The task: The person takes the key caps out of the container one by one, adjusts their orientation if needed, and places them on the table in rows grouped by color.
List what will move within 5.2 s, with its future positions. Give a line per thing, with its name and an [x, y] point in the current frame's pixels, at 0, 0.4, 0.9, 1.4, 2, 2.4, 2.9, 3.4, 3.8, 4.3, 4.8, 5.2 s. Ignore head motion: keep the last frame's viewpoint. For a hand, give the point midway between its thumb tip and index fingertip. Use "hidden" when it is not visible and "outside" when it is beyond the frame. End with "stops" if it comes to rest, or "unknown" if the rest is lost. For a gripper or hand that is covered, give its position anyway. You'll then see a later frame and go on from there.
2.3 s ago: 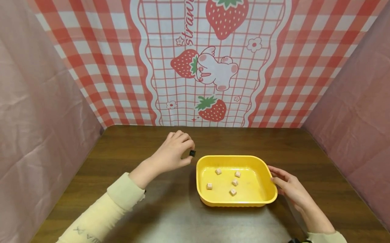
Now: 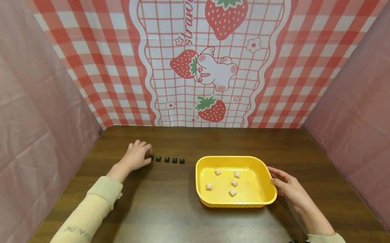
pale pink keycap: [208, 187] [208, 187] [208, 187] [208, 187] [208, 187] [210, 186] [211, 185] [210, 176] [197, 166] [183, 167] [182, 170] [182, 171]
left hand: [156, 156] [164, 152] [184, 155] [210, 170] [215, 182] [212, 186] [215, 182] [212, 175] [199, 167] [186, 167] [185, 170] [185, 170]

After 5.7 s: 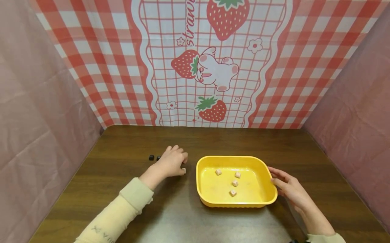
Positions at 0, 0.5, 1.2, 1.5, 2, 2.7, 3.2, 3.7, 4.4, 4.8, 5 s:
pale pink keycap: [233, 193] [233, 193] [233, 193] [233, 193] [233, 193] [233, 192] [233, 194] [231, 184] [218, 170] [204, 167] [195, 166]
left hand: [188, 166] [192, 162] [212, 165] [222, 169] [234, 182] [235, 193] [234, 193] [233, 185] [220, 172] [206, 168] [198, 166]

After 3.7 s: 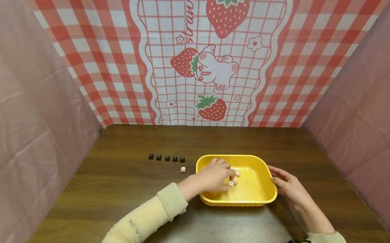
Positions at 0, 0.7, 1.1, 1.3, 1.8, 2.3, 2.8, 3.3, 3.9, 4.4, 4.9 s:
pale pink keycap: [231, 183] [218, 169] [204, 165] [195, 165] [179, 165] [171, 167] [175, 170] stops
left hand: [233, 184] [220, 171] [206, 167] [198, 165] [182, 165] [175, 167] [178, 170] [180, 168] [195, 162] [212, 163] [224, 167]

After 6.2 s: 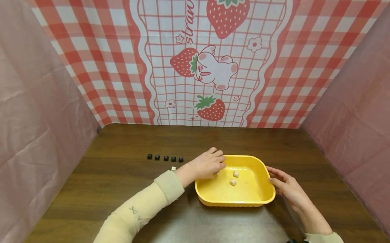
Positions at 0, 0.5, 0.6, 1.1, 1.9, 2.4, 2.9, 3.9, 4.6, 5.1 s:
pale pink keycap: [216, 173] [215, 168] [213, 166] [198, 162] [174, 160] [165, 165] [165, 166] hidden [165, 167] [165, 167]
left hand: [224, 169] [217, 165] [215, 164] [201, 160] [176, 161] [168, 166] [167, 166] [186, 160] [216, 166] [233, 174]

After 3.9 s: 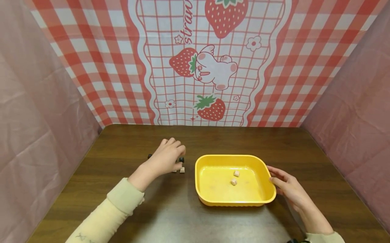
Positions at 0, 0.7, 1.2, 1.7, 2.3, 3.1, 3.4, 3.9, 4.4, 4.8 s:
pale pink keycap: [233, 182] [233, 182] [233, 182] [233, 182] [234, 182] [225, 172] [219, 168] [207, 161] [188, 157] [171, 159]
left hand: [186, 160] [217, 166] [234, 173] [238, 181] [235, 182] [228, 172] [222, 168] [210, 162] [192, 158] [176, 159]

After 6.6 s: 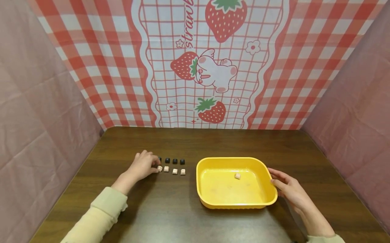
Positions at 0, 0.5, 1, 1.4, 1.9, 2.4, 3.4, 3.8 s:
left hand: [164, 168] [162, 167] [162, 165] [172, 158] [196, 156] [228, 167] [242, 174] [240, 176]

